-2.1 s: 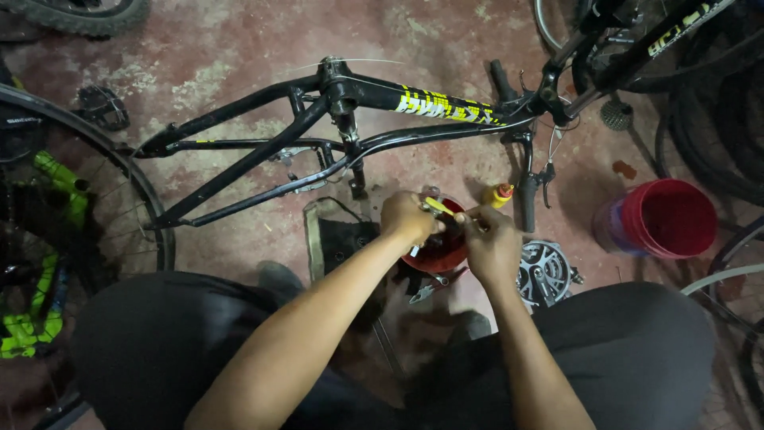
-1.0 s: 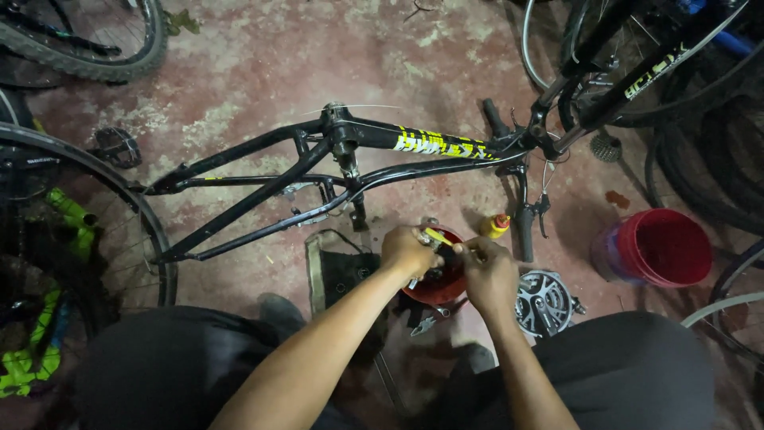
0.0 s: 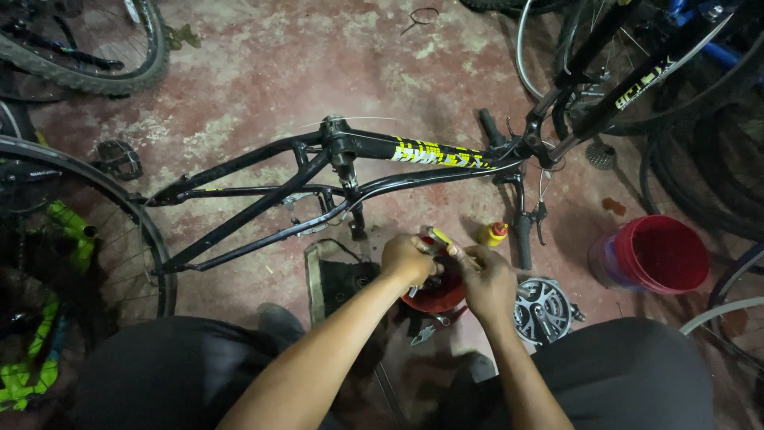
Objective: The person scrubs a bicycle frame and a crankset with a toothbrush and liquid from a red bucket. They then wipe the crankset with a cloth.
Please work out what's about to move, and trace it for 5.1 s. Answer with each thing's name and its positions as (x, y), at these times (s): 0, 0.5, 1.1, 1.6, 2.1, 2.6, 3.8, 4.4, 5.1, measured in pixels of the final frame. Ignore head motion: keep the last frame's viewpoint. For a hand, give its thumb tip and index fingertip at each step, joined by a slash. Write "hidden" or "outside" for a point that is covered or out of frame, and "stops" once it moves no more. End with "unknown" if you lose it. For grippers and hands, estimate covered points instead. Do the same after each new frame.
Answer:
yellow toothbrush: (449, 242) (466, 241) (466, 252) (448, 246) stops
left hand: (435, 269)/(431, 255) (435, 273)/(434, 257) (446, 274)/(441, 260) (446, 264)/(440, 252) (435, 255)/(427, 248) (446, 260)/(441, 252) (437, 257)/(427, 243) stops
right hand: (455, 249)/(460, 252) (477, 246)/(463, 254) (501, 246)/(449, 260) (460, 253)/(455, 264) stops

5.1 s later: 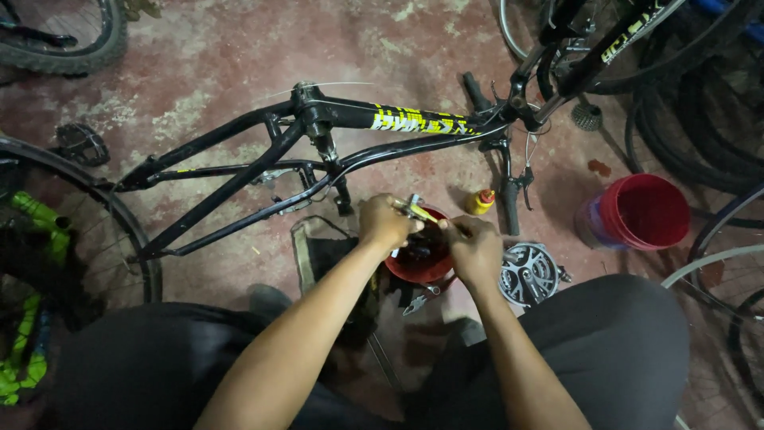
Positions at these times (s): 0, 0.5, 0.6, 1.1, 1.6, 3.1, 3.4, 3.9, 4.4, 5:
metal bottom bracket spindle: (407, 220) (411, 224) (407, 220) (404, 209) (405, 210) (426, 184) (425, 184) (425, 183) (427, 183) (432, 182)
left hand: (416, 227)/(409, 210) (417, 226)/(416, 217) (415, 219)/(404, 208) (403, 198)/(397, 189) (406, 202)/(403, 192) (426, 172)/(417, 171) (427, 169)/(417, 171) (429, 170)/(419, 172) (433, 170)/(421, 170) (435, 163)/(429, 173)
right hand: (443, 222)/(444, 222) (441, 223)/(441, 224) (449, 219)/(449, 221) (447, 230)/(444, 229) (454, 226)/(456, 226) (454, 217)/(449, 191) stops

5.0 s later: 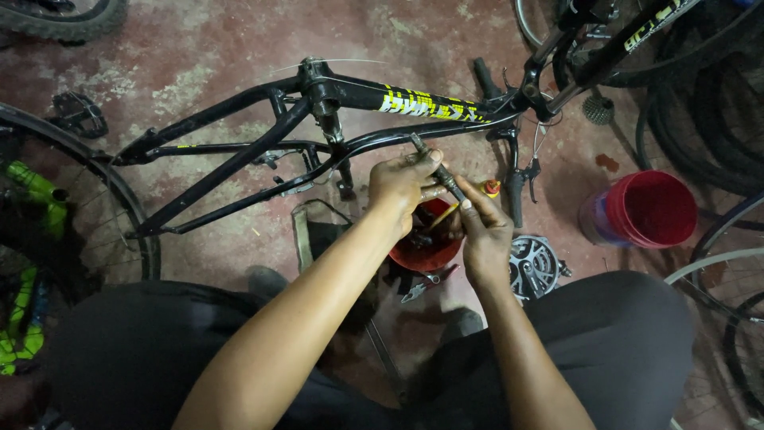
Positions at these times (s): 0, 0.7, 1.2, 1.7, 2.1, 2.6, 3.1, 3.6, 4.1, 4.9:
metal bottom bracket spindle: (439, 170) (441, 167) (440, 166) (429, 177) (438, 200) (445, 202) stops
left hand: (444, 150)/(436, 160) (441, 151)/(440, 160) (441, 151)/(438, 162) (434, 170)/(421, 161) (427, 209)/(430, 205) (437, 214)/(436, 211) stops
right hand: (463, 203)/(460, 178) (464, 201)/(461, 178) (463, 202)/(460, 179) (477, 193)/(470, 163) (477, 210)/(460, 179) (475, 216)/(456, 197) (473, 220)/(453, 196) (476, 220)/(456, 195) (478, 213)/(455, 192) (477, 197)/(453, 190)

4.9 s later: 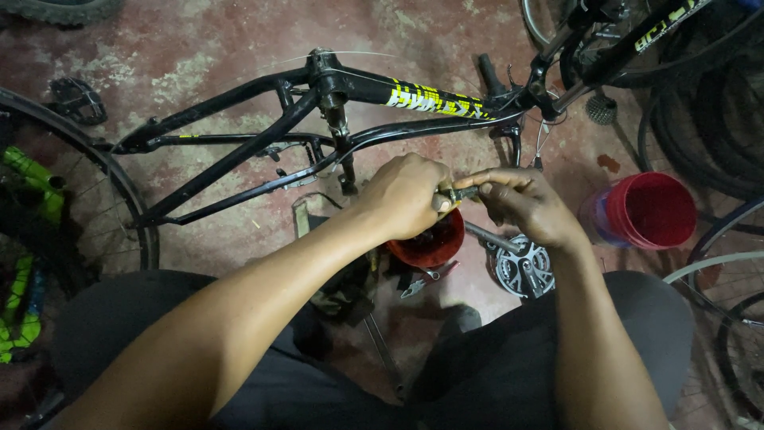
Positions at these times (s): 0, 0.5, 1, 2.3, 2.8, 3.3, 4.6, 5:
metal bottom bracket spindle: (450, 195) (450, 195) (450, 188) (441, 175) (440, 172) (437, 176) (410, 186) (401, 175)
dark grey cloth: (405, 275) (405, 275) (405, 275) (405, 275) (405, 275) (405, 275) (391, 277) (389, 275)
left hand: (438, 206)/(438, 202) (440, 207)/(438, 202) (440, 199)/(439, 194) (441, 160)/(435, 168) (437, 159)/(433, 168) (437, 158)/(432, 168) (413, 178)/(408, 180) (405, 166)/(402, 168)
right hand: (483, 193)/(459, 185) (483, 189)/(458, 182) (489, 178)/(472, 171) (468, 216)/(462, 186) (469, 216)/(465, 185) (463, 214)/(458, 186) (389, 287)/(386, 274) (394, 284)/(395, 286)

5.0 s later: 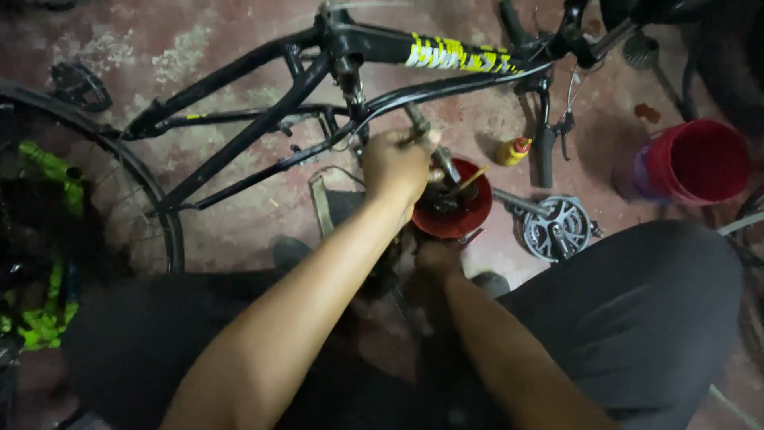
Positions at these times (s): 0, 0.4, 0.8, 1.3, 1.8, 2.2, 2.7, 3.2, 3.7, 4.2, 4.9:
metal bottom bracket spindle: (432, 143) (445, 136) (448, 139) (448, 125) (443, 120) (443, 121) (440, 121) (441, 120) (453, 121) (477, 139) (471, 144)
dark grey cloth: (415, 248) (417, 283) (469, 274) (450, 228) (477, 201) (504, 222) (495, 163) (542, 174) (515, 176) (487, 198) (488, 191)
left hand: (436, 133)/(432, 136) (450, 127)/(443, 129) (449, 125)/(434, 122) (451, 111)/(438, 114) (447, 106)/(434, 109) (449, 107)/(435, 111) (446, 106)/(431, 110) (444, 108)/(445, 111) (456, 111)/(443, 111) (490, 138)/(475, 136) (492, 146)/(482, 142)
right hand: (421, 257)/(422, 259) (400, 266)/(410, 257) (474, 252)/(462, 241) (464, 234)/(464, 223) (513, 181)/(518, 178) (495, 170)/(502, 157) (537, 159)/(545, 150) (635, 150)/(618, 149) (527, 181)/(549, 168) (504, 161)/(494, 201) (514, 160)/(494, 186)

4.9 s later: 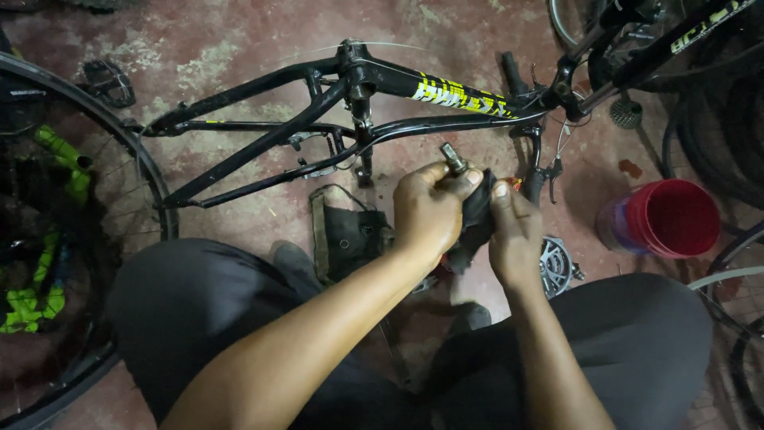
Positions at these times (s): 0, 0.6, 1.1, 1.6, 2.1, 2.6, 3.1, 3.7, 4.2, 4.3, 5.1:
metal bottom bracket spindle: (463, 173) (477, 172) (530, 154) (530, 154) (530, 155) (529, 155) (494, 167) (467, 170) (443, 172) (442, 201) (451, 180)
dark grey cloth: (475, 217) (479, 216) (501, 205) (489, 171) (470, 179) (500, 184) (472, 185) (461, 196) (449, 202) (443, 214) (449, 240)
left hand: (481, 177)/(473, 172) (492, 175)/(479, 165) (448, 135)/(455, 133) (501, 166)/(495, 144) (484, 177)/(485, 174) (473, 150)/(482, 175) (511, 203)/(508, 232) (440, 143)/(447, 165) (415, 125)/(449, 145) (416, 111)/(435, 155) (446, 112)/(450, 160)
right hand: (500, 192)/(480, 214) (491, 191)/(471, 190) (509, 199)/(502, 188) (453, 217)/(457, 205) (463, 214)/(453, 224) (529, 176)/(507, 156) (497, 181)/(482, 181) (463, 185)/(456, 167) (454, 217)/(441, 200) (455, 200)/(437, 202) (444, 208)/(426, 215)

